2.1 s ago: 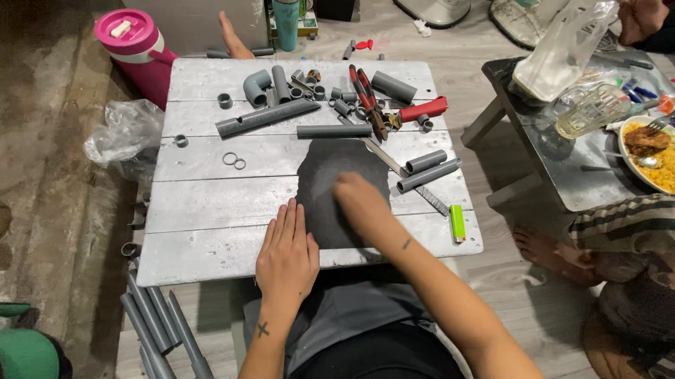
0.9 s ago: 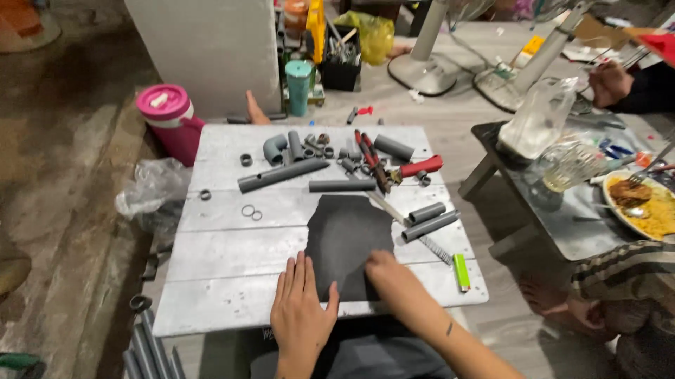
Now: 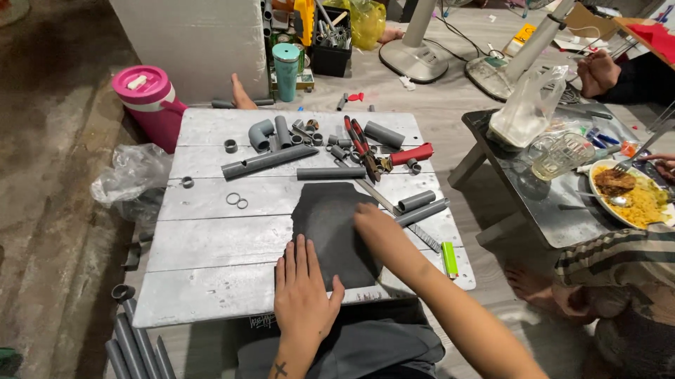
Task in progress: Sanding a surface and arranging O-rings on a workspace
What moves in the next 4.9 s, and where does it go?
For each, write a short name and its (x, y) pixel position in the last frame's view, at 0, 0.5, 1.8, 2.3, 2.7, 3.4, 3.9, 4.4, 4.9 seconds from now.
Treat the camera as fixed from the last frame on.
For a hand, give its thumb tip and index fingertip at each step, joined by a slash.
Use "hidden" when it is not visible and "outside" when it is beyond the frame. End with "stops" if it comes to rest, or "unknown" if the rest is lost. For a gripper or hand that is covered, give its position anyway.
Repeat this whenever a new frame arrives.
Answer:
thin gray O-ring: hidden hidden (345, 237) (361, 266) (395, 266) (397, 274) (393, 294) (404, 322) (416, 357)
left hand: (335, 278)/(309, 241) (336, 277)/(307, 241) (336, 276)/(306, 243) (350, 269)/(359, 256) (393, 273)/(396, 275) (392, 280)/(396, 267) (388, 291)/(385, 293) (403, 327)/(392, 321) (393, 362)/(403, 361)
right hand: (365, 229)/(361, 233) (340, 238)/(337, 238) (348, 245)/(338, 230) (363, 272)/(362, 249) (396, 274)/(401, 255) (395, 282)/(401, 265) (400, 289)/(397, 287) (409, 324)/(408, 323) (425, 357)/(421, 354)

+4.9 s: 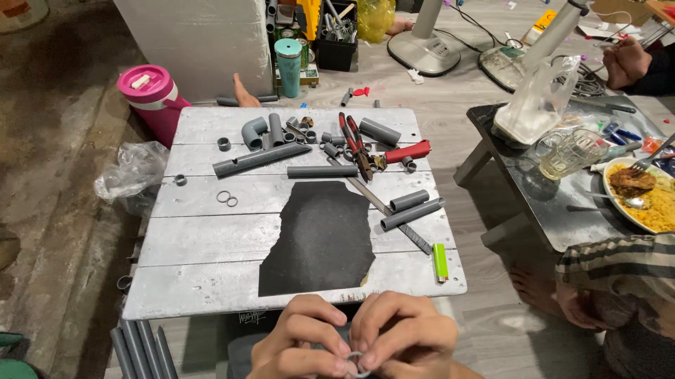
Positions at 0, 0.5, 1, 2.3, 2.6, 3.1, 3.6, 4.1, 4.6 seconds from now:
thin gray O-ring: (356, 364) (344, 318) (333, 257) hidden hidden hidden hidden hidden hidden
left hand: (327, 369)/(345, 368) (355, 336)/(332, 316) (286, 255)/(301, 248) (312, 261)/(299, 236) stops
right hand: (366, 365)/(365, 361) (350, 322)/(350, 320) (339, 261)/(337, 261) (355, 229)/(351, 233) (329, 265)/(330, 264) (341, 252)/(339, 257) (343, 240)/(337, 238) (359, 257)/(348, 257) (330, 231)/(326, 232)

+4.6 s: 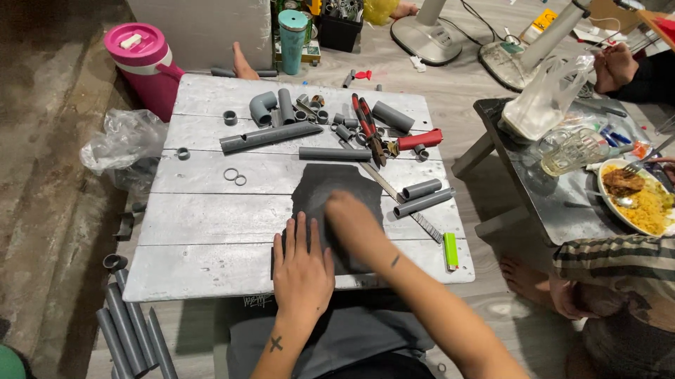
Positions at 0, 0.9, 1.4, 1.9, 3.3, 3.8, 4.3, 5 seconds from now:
right hand: (338, 217)/(334, 218) (342, 252)/(337, 256) (351, 252)/(346, 258) (351, 249)/(349, 257) (363, 236)/(361, 234) (367, 233)/(363, 234) (370, 239)/(368, 243) (366, 223)/(360, 222)

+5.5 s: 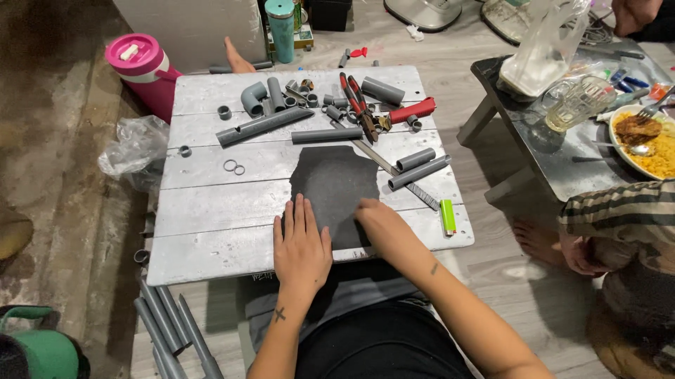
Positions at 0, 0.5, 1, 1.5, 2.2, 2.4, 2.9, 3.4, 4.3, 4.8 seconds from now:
right hand: (365, 220)/(358, 222) (361, 187)/(358, 190) (353, 178)/(351, 181) (357, 178)/(357, 183) (347, 223)/(343, 223) (347, 188)/(345, 191) (355, 201)/(350, 205) (371, 207)/(365, 202) (365, 200)/(359, 209) (356, 194)/(354, 201)

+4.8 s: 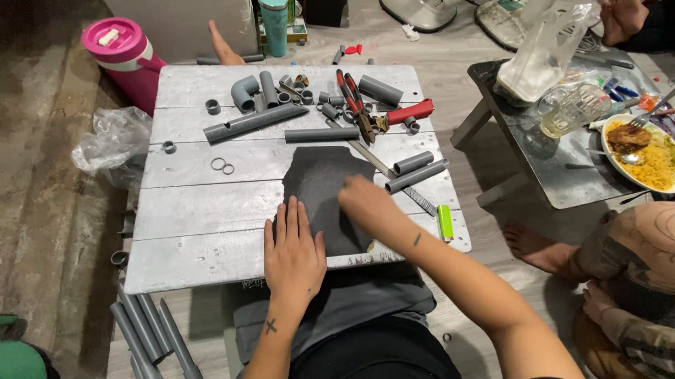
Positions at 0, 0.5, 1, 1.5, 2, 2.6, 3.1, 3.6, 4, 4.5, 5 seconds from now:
dark sandpaper sheet: (325, 202) (325, 201) (327, 200) (326, 200) (324, 201) (324, 201) (320, 203) (303, 217) (305, 203) stops
left hand: (320, 231)/(302, 204) (320, 231)/(301, 204) (321, 231)/(301, 199) (317, 234)/(298, 200) (319, 235)/(299, 202) (320, 234)/(300, 201) (322, 240)/(304, 210) (323, 252)/(299, 218) (329, 235)/(305, 203) stops
right hand: (350, 198)/(348, 206) (356, 179)/(349, 183) (351, 215)/(346, 212) (325, 239)/(320, 229) (362, 217)/(356, 209) (353, 238)/(337, 229) (341, 217)/(333, 213) (349, 217)/(347, 217) (340, 203)/(333, 207) (347, 216)/(345, 219) (339, 216)/(333, 213)

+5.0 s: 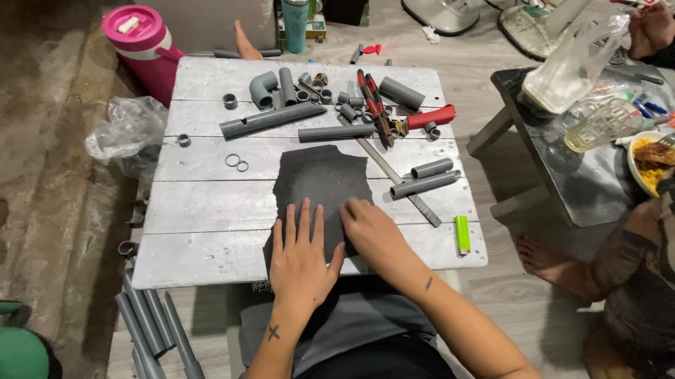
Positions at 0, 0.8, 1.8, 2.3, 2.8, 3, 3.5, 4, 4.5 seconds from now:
thin gray O-ring: hidden (349, 240) (340, 227) hidden hidden hidden hidden hidden hidden
left hand: (344, 244)/(320, 208) (346, 249)/(343, 231) (330, 237)/(317, 212) (328, 239)/(312, 212) (329, 239)/(312, 211) (329, 239)/(313, 211) (326, 239)/(308, 209) (327, 240)/(301, 208) (324, 247)/(302, 208)
right hand: (352, 220)/(346, 217) (356, 245)/(359, 232) (345, 225)/(345, 223) (345, 228)/(340, 230) (336, 220)/(334, 222) (343, 198)/(341, 202) (327, 192)/(323, 195) (320, 204)/(319, 208) (331, 219)/(332, 224)

